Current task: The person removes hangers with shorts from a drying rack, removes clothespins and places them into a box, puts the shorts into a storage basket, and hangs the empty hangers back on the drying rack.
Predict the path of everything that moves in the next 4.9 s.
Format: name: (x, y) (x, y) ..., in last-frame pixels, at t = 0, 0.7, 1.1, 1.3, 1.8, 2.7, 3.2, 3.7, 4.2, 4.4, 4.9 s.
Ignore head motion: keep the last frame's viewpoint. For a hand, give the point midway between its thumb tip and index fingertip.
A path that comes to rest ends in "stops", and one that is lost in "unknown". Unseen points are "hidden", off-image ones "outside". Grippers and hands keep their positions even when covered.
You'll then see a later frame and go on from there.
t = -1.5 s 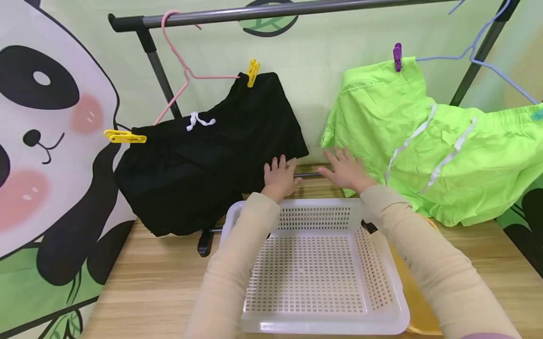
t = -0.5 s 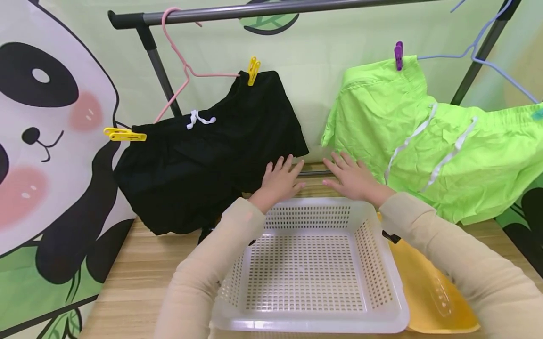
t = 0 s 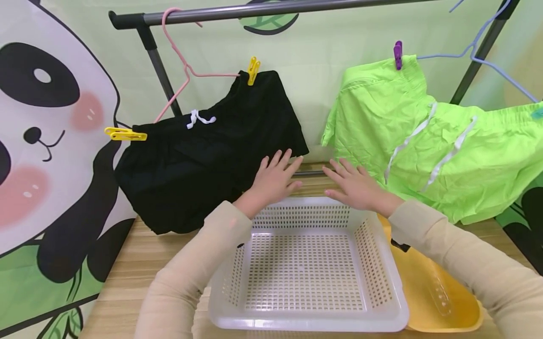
black shorts with white drawstring: (212, 160) (212, 160) (212, 160) (212, 160) (212, 160) (212, 160) (212, 160) (212, 160) (212, 160) (222, 154) (225, 153)
yellow clothespin: (126, 135) (126, 135) (126, 135) (126, 135) (126, 135) (126, 135) (126, 135) (126, 135) (126, 135) (132, 137) (137, 138)

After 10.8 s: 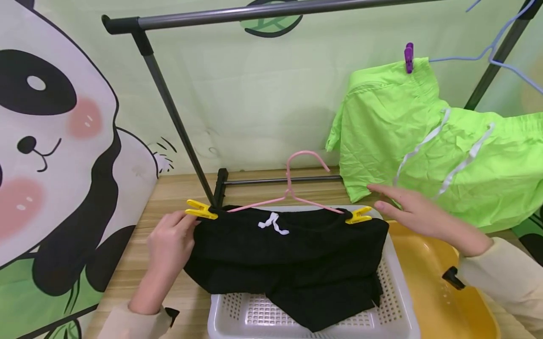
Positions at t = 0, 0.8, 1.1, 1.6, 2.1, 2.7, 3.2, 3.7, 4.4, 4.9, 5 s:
yellow clothespin: (202, 210) (207, 210) (209, 212) (212, 213) (212, 216) (213, 215) (203, 207) (208, 211) stops
left hand: (200, 214) (205, 213) (208, 214) (211, 217) (212, 220) (200, 206) (236, 205) (253, 206) stops
right hand: (360, 193) (346, 206) (346, 211) stops

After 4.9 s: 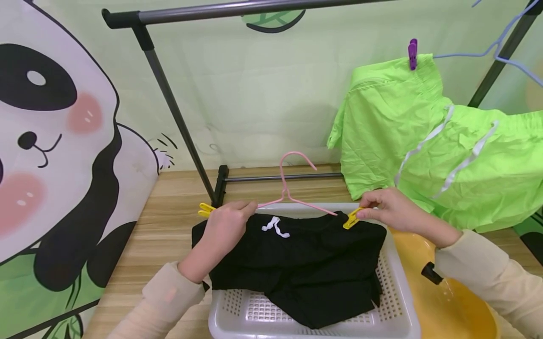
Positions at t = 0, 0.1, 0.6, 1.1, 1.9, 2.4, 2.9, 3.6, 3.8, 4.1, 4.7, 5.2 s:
yellow clothespin: (353, 218) (353, 218) (353, 215) (354, 213) (355, 208) (354, 208) (356, 210) (364, 205) (377, 198) (384, 202) (397, 213) (403, 220)
right hand: (349, 213) (349, 212) (350, 208) (352, 205) (352, 201) (352, 198) (354, 199) (364, 195) (374, 191) (383, 192) (390, 199) (393, 205)

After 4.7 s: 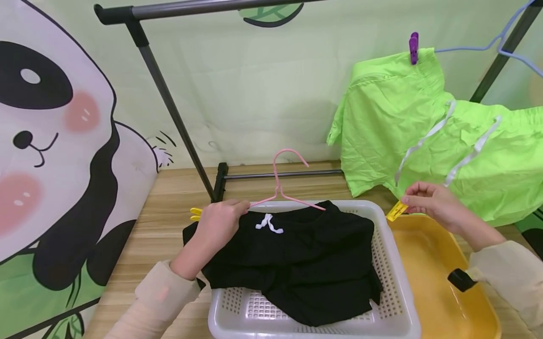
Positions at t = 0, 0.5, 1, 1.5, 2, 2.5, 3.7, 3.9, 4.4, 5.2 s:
yellow clothespin: (397, 211) (404, 218) (410, 229) (408, 244) (405, 254) (406, 258) stops
right hand: (390, 197) (394, 203) (392, 213) (388, 225) (385, 234) (384, 239) (384, 241) (384, 240) (390, 228) (374, 213)

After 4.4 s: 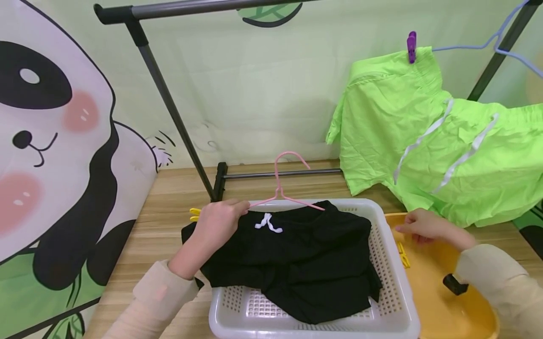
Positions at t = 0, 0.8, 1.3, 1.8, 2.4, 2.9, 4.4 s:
right hand: (389, 226) (373, 211) (348, 206) (333, 203) (325, 203) (325, 209) (332, 220)

